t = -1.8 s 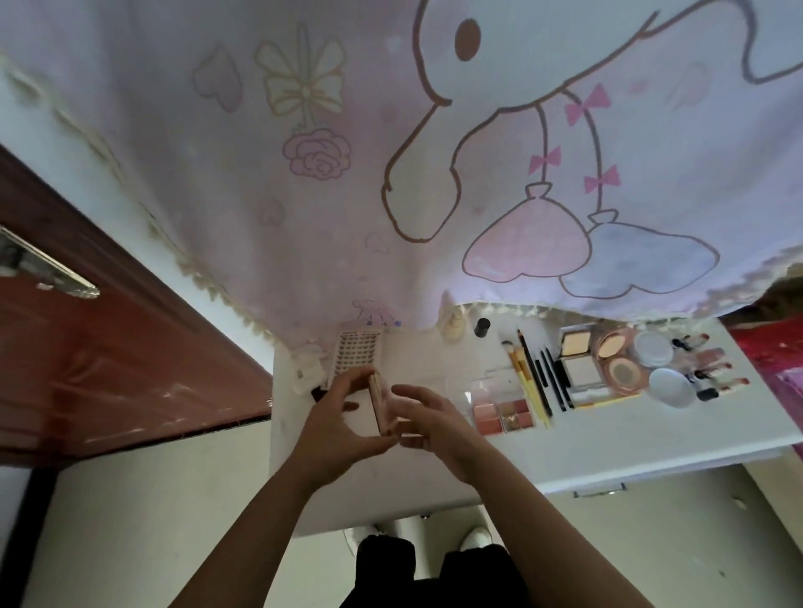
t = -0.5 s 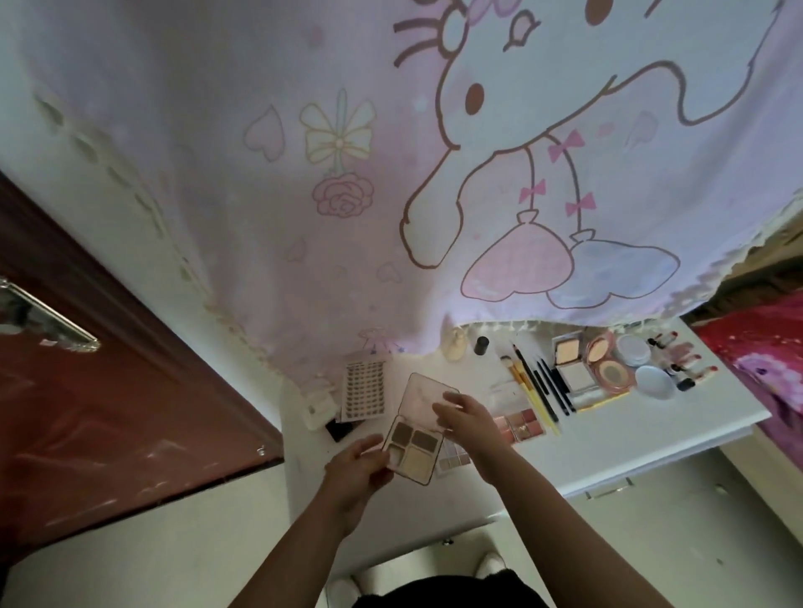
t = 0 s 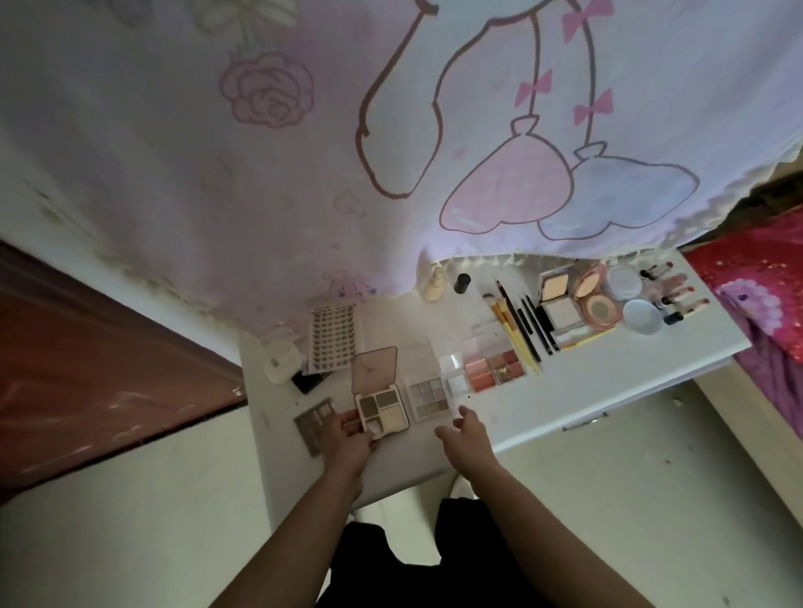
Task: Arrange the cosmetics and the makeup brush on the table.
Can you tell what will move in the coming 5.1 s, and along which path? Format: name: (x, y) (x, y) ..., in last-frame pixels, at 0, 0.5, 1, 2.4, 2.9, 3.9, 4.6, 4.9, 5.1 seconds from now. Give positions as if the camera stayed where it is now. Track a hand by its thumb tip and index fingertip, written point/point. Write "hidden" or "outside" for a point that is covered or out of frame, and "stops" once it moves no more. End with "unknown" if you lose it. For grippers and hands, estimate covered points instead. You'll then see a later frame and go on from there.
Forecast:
clear false eyelash case: (333, 337) (333, 337) (333, 337) (358, 327) (321, 360) (319, 351) (342, 345) (341, 347) (337, 335)
left hand: (377, 433)/(365, 417) (380, 421)/(377, 419) (320, 424)/(323, 398) (289, 422)/(299, 405) (278, 323)/(310, 319) (323, 372)/(312, 310) (289, 335)/(295, 310) (300, 345)/(309, 318) (288, 330)/(264, 293)
right hand: (438, 429)/(458, 409) (443, 417)/(458, 401) (359, 326)/(377, 317) (382, 333)/(372, 336) (354, 350)/(334, 345) (332, 392)/(331, 349) (349, 369)/(338, 360) (348, 352)/(387, 276) (354, 331)/(349, 320)

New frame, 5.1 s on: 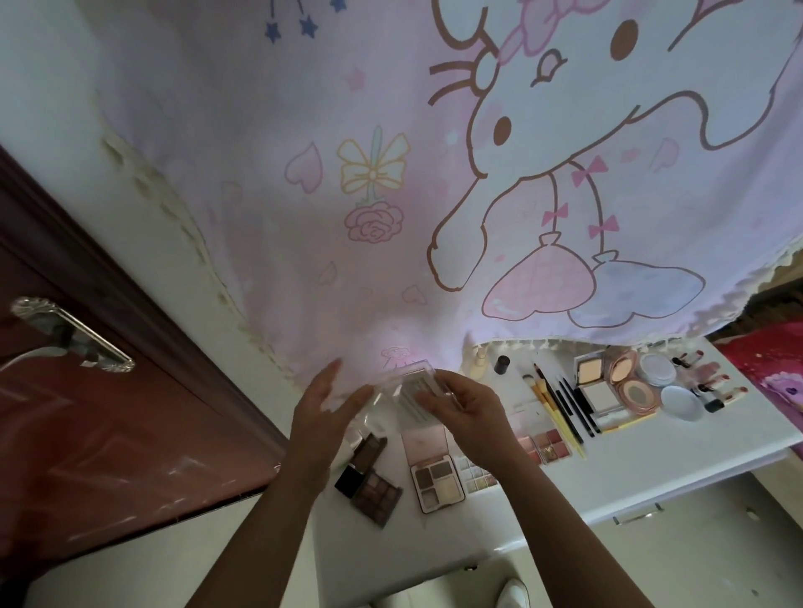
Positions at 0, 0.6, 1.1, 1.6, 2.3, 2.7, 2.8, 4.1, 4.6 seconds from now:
clear false eyelash case: (404, 397) (395, 411) (390, 423) (406, 416) (422, 386) (423, 395) stops
left hand: (371, 388)/(350, 360) (397, 402)/(387, 385) (390, 427)/(384, 389) (346, 370)/(374, 374) (390, 363)/(387, 360) (387, 359)/(387, 368) (385, 355)/(386, 367) (320, 394)/(322, 391) (324, 425)/(333, 432)
right hand: (422, 392)/(417, 383) (419, 408)/(396, 407) (421, 408)/(394, 411) (451, 372)/(440, 359) (440, 351)/(435, 350) (437, 354)/(445, 347) (438, 353)/(443, 345) (391, 385)/(385, 382) (365, 450)/(355, 435)

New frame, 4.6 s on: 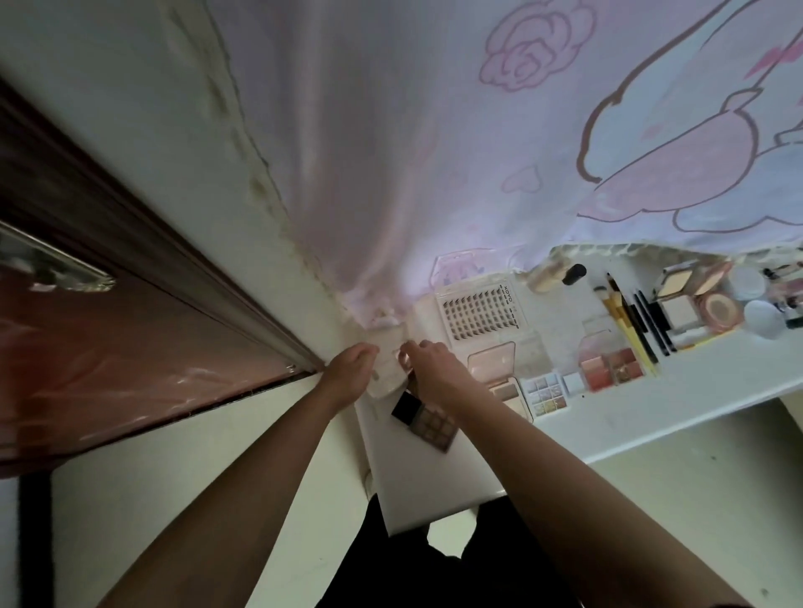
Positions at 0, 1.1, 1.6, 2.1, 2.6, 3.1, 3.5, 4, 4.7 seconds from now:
beige foundation bottle: hidden (486, 347) (547, 367) (621, 348) (653, 359) (618, 287) (592, 292) stops
black square cap: (406, 407) (468, 335) (533, 360) (448, 318) (536, 340) (565, 314) (554, 309) stops
left hand: (373, 348)/(381, 355) (459, 299)/(459, 333) (521, 317)/(537, 351) (437, 274)/(444, 307) (547, 351)/(528, 321) (571, 324)/(569, 310) (554, 317)/(550, 298) (487, 298)/(482, 301) (378, 429)/(392, 396)
right hand: (423, 376)/(408, 358) (510, 351)/(500, 353) (601, 344)/(566, 366) (668, 339)/(623, 368) (651, 361)/(650, 343) (609, 295)/(612, 278) (595, 302)/(586, 276) (615, 256)/(618, 234) (445, 453)/(445, 417)

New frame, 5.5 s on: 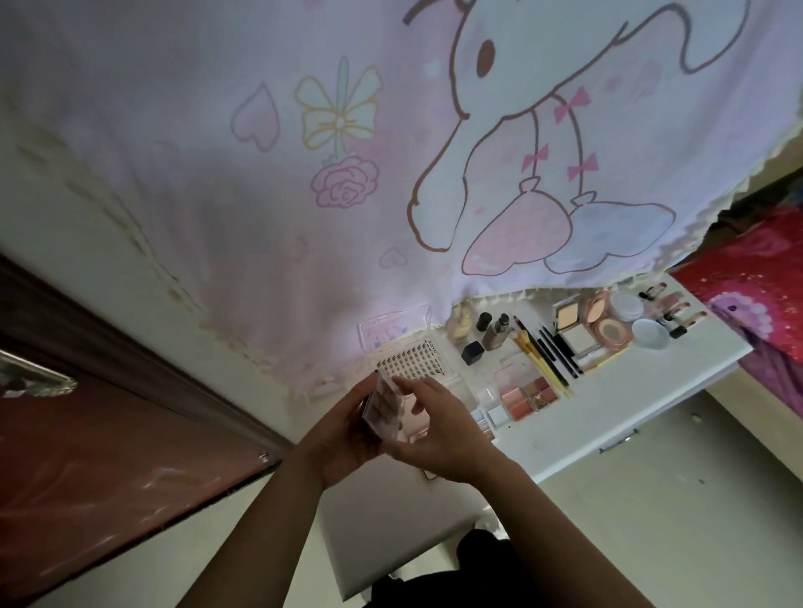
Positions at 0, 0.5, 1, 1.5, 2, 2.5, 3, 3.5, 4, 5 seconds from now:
dark nine-pan eyeshadow palette: (381, 407) (413, 405) (398, 405) (407, 461) (394, 480) (401, 473) stops
white oval bottle: (336, 435) (336, 435) (336, 435) (336, 435) (336, 435) (339, 440) (326, 437) (368, 408) (398, 367) (408, 356)
small white bottle cap: (345, 415) (345, 415) (345, 415) (345, 415) (345, 415) (344, 417) (326, 414) (395, 395) (426, 357) (438, 348)
left hand: (383, 376)/(403, 382) (416, 376)/(429, 376) (401, 377)/(430, 403) (390, 449)/(403, 443) (384, 484)/(396, 474) (352, 458)/(324, 444) (337, 437)/(320, 437) (361, 389)/(371, 388) (388, 343)/(400, 362) (388, 324)/(404, 339)
right hand: (382, 442)/(390, 378) (417, 438)/(415, 367) (438, 382)/(426, 378) (430, 414)/(425, 414) (432, 489)/(429, 493) (429, 478)/(420, 473) (418, 440)/(412, 439) (396, 364)/(396, 389) (430, 333)/(432, 352) (448, 322)/(441, 338)

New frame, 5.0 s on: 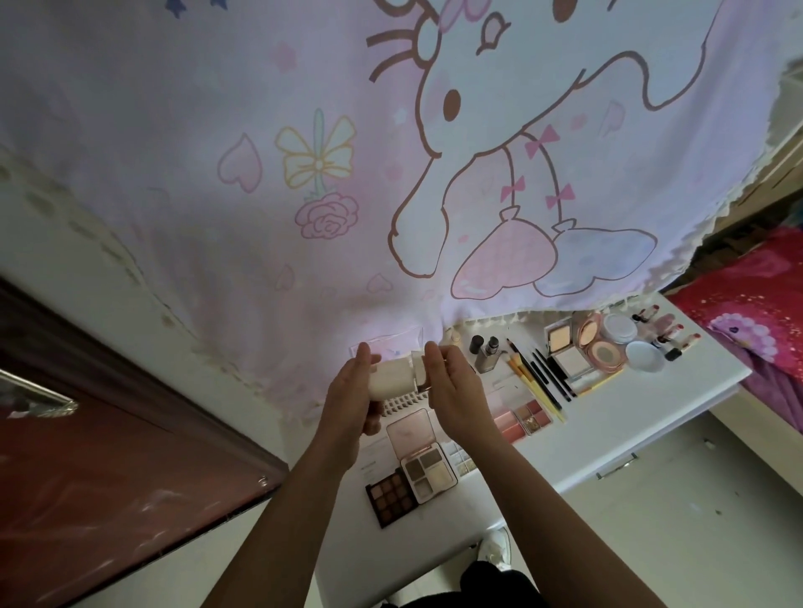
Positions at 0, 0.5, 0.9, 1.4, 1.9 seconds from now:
white oval bottle: (391, 379) (378, 379) (326, 391) (311, 428) (318, 421)
small white bottle cap: (422, 371) (407, 369) (418, 352) (349, 401) (353, 409)
left hand: (369, 348)/(386, 362) (369, 357)/(385, 365) (337, 392)/(332, 384) (326, 438)/(313, 436) (340, 425)/(324, 424)
right hand: (427, 345)/(422, 361) (408, 357)/(399, 356) (422, 347)/(413, 352) (361, 399)/(360, 401) (358, 408)/(367, 411)

